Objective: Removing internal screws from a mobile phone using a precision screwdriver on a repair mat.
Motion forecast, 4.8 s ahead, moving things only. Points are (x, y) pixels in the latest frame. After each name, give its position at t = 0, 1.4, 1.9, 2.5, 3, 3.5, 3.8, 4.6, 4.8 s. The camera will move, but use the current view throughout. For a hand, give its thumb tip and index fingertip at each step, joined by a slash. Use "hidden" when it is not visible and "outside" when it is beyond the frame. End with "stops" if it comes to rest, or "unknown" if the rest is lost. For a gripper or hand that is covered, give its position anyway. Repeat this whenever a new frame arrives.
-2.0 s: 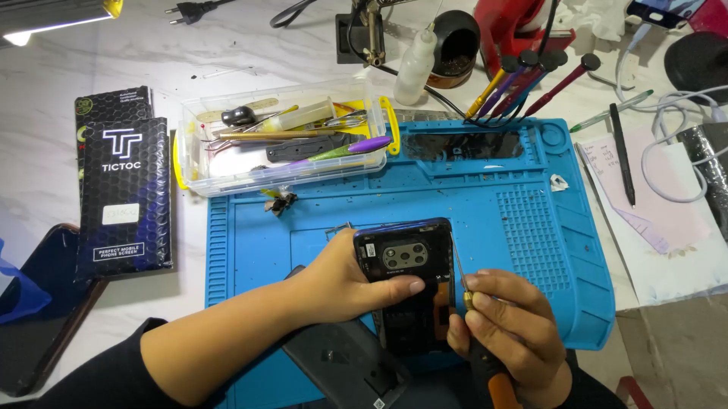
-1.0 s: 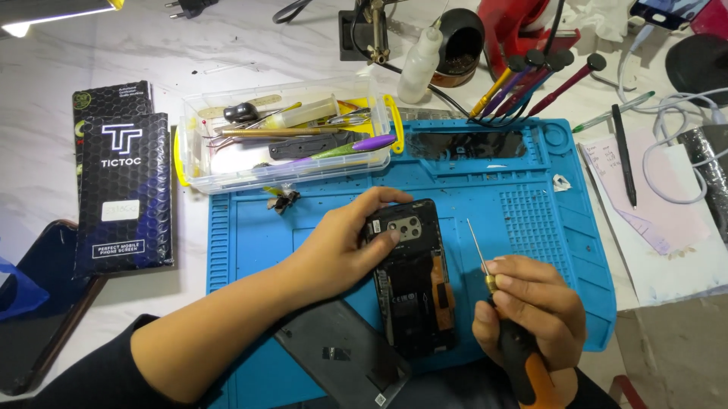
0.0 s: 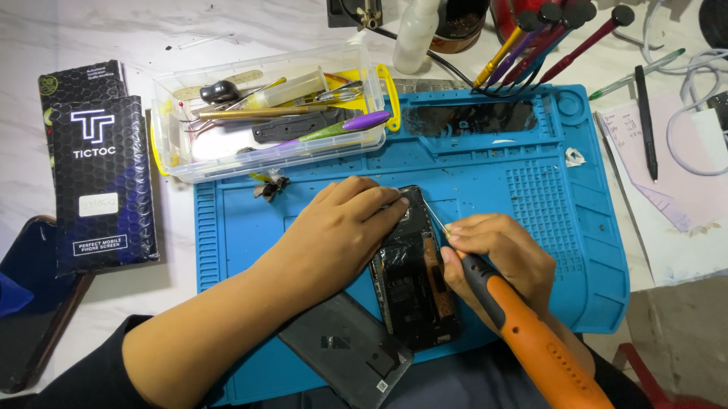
orange and black electric precision screwdriver: (526, 329) (524, 299) (543, 313) (522, 310) (516, 320) (539, 330) (527, 296) (565, 271) (589, 284)
left hand: (393, 224)/(406, 203) (385, 226)/(403, 205) (384, 227)/(404, 205) (385, 226)/(405, 205) (384, 226)/(406, 204) (385, 227)/(405, 203) (386, 228)/(402, 203) (386, 242)/(382, 168) (382, 238)/(382, 172)
right hand: (443, 249)/(454, 246) (438, 238)/(447, 232) (453, 238)/(457, 242) (439, 239)/(448, 233) (438, 242)/(448, 239) (454, 245)/(460, 255) (439, 236)/(449, 229) (468, 224)/(474, 218) (481, 236)/(482, 229)

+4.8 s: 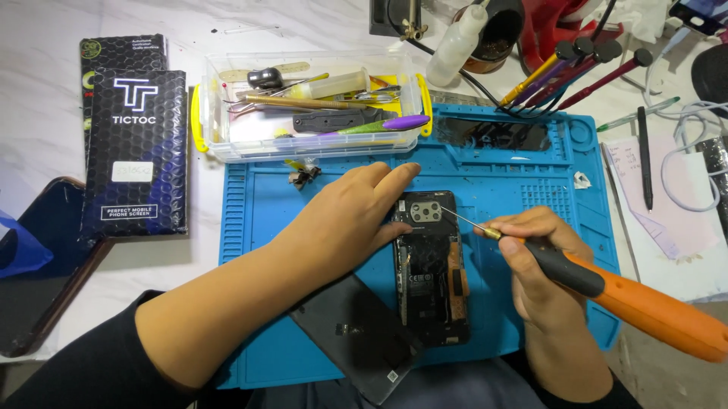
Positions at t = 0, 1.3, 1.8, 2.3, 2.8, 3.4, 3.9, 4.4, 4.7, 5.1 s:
black smartphone with its back cover off: (430, 269) (430, 250) (430, 249) (431, 250) (430, 251) stops
orange and black electric precision screwdriver: (603, 286) (590, 157) (588, 154) (595, 160) (586, 177) (564, 180) (548, 186) (542, 191) (561, 181) (551, 189)
left hand: (405, 234)/(413, 171) (428, 275)/(439, 265) (428, 273)/(444, 264) (427, 274)/(444, 265) (427, 275)/(442, 266) (423, 279)/(440, 271) stops
right hand: (503, 238)/(505, 232) (506, 160)/(509, 169) (493, 160)/(500, 170) (493, 162)/(498, 173) (484, 171)/(489, 179) (469, 176)/(476, 182) (453, 184)/(457, 183) (446, 187)/(448, 186) (465, 179)/(471, 182) (455, 182)/(457, 184)

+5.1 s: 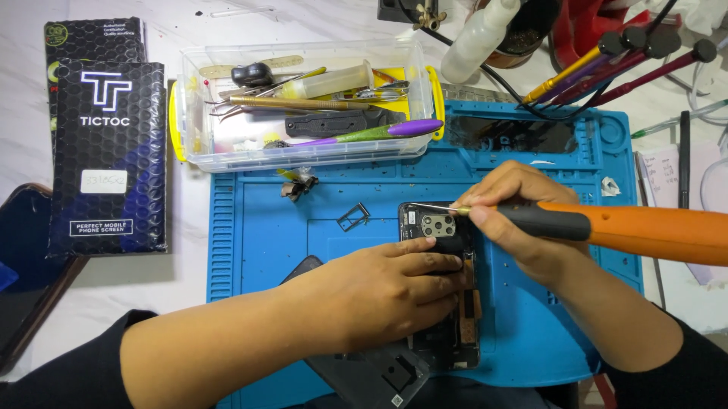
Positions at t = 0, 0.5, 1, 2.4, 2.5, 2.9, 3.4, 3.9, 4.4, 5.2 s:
orange and black electric precision screwdriver: (589, 225) (575, 241) (576, 245) (575, 284) (581, 288) (587, 282) (589, 279) (518, 377) (517, 384) (541, 358)
left hand: (434, 311)/(455, 304) (432, 312)/(456, 302) (441, 311)/(460, 298) (433, 354)/(429, 337) (429, 358)/(423, 340) (434, 354)/(425, 339) (435, 353)/(420, 340) (444, 289)/(421, 302) (419, 232)/(396, 252) (412, 260)/(403, 213)
right hand: (472, 206)/(475, 209) (460, 221)/(463, 217) (461, 222)/(463, 225) (459, 256)/(464, 257) (462, 266)/(467, 267) (461, 275)/(473, 281) (463, 275)/(475, 284) (455, 318)/(468, 316) (461, 321)/(473, 326) (474, 296)/(484, 306)

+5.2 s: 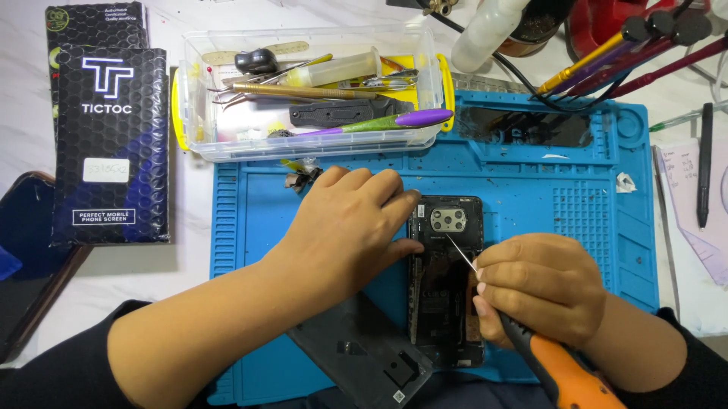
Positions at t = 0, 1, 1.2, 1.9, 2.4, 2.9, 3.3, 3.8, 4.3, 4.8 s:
black smartphone with its back cover off: (446, 281) (447, 280) (448, 280) (449, 281) (449, 281) (454, 277) (462, 270) stops
orange and black electric precision screwdriver: (548, 354) (541, 347) (554, 352) (564, 349) (560, 332) (682, 264) (676, 241) (673, 252) (647, 275) (670, 182)
left hand: (415, 252)/(407, 203) (418, 251)/(409, 205) (419, 251)/(410, 204) (420, 251)/(410, 203) (419, 250)/(408, 207) (421, 246)/(419, 194) (433, 243)/(424, 192) stops
right hand: (479, 289)/(489, 299) (469, 280)/(475, 288) (484, 287)/(489, 297) (485, 282)/(493, 294) (504, 259)/(510, 272) (550, 224)/(551, 241) (550, 210)/(553, 235) (551, 210)/(557, 235) (537, 217)/(544, 235) (547, 178)/(553, 198)

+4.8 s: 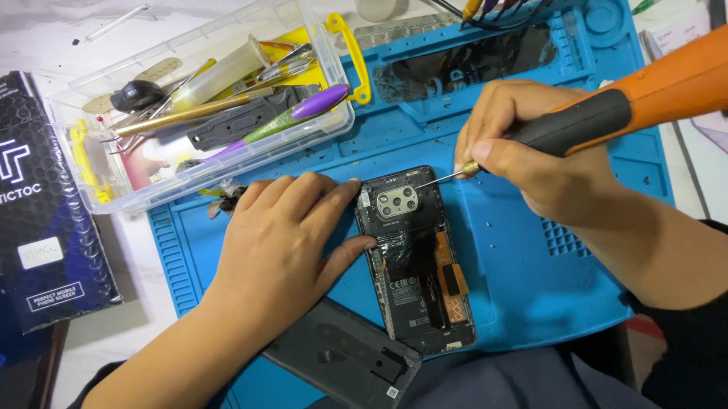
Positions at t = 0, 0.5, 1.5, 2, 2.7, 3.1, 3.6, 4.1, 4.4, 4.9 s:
orange and black electric precision screwdriver: (620, 110) (610, 116) (607, 105) (579, 132) (577, 114) (595, 120) (610, 190) (612, 209) (581, 236) (582, 247)
right hand: (473, 142)/(487, 164) (464, 143)/(480, 163) (461, 138)/(470, 160) (438, 159)/(444, 176) (437, 151)/(442, 169) (448, 150)/(455, 170) (456, 177)/(470, 199) (460, 186)/(472, 209) (448, 197)/(461, 214) (447, 202)/(459, 219)

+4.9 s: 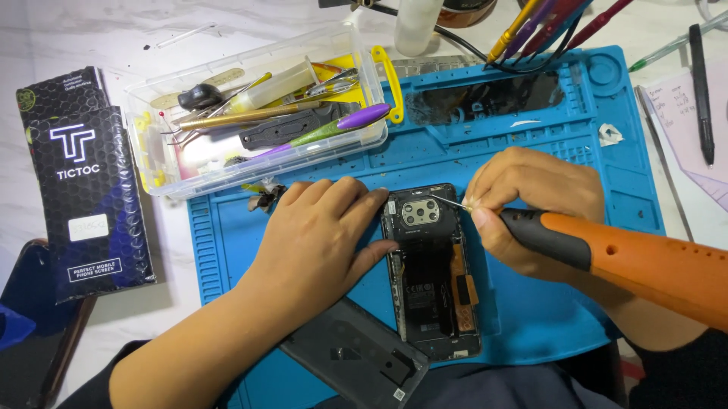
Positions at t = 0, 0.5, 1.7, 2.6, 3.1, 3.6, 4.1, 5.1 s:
black smartphone with its back cover off: (432, 273) (430, 273) (429, 276) (430, 277) (430, 276) (429, 275) (416, 278) (405, 279)
orange and black electric precision screwdriver: (591, 248) (620, 218) (593, 259) (586, 276) (600, 271) (610, 244) (574, 270) (412, 349)
left hand: (396, 247)/(382, 196) (395, 248)/(382, 193) (393, 249)/(380, 198) (395, 250)/(382, 198) (395, 249)/(384, 196) (393, 249)/(382, 197) (388, 250)/(361, 217) (388, 245)/(362, 225)
right hand: (476, 204)/(483, 222) (487, 201)/(497, 222) (462, 232)/(473, 248) (461, 244)/(472, 257) (474, 240)/(488, 251) (483, 213)/(492, 229) (462, 217)/(473, 223) (377, 287)/(391, 284)

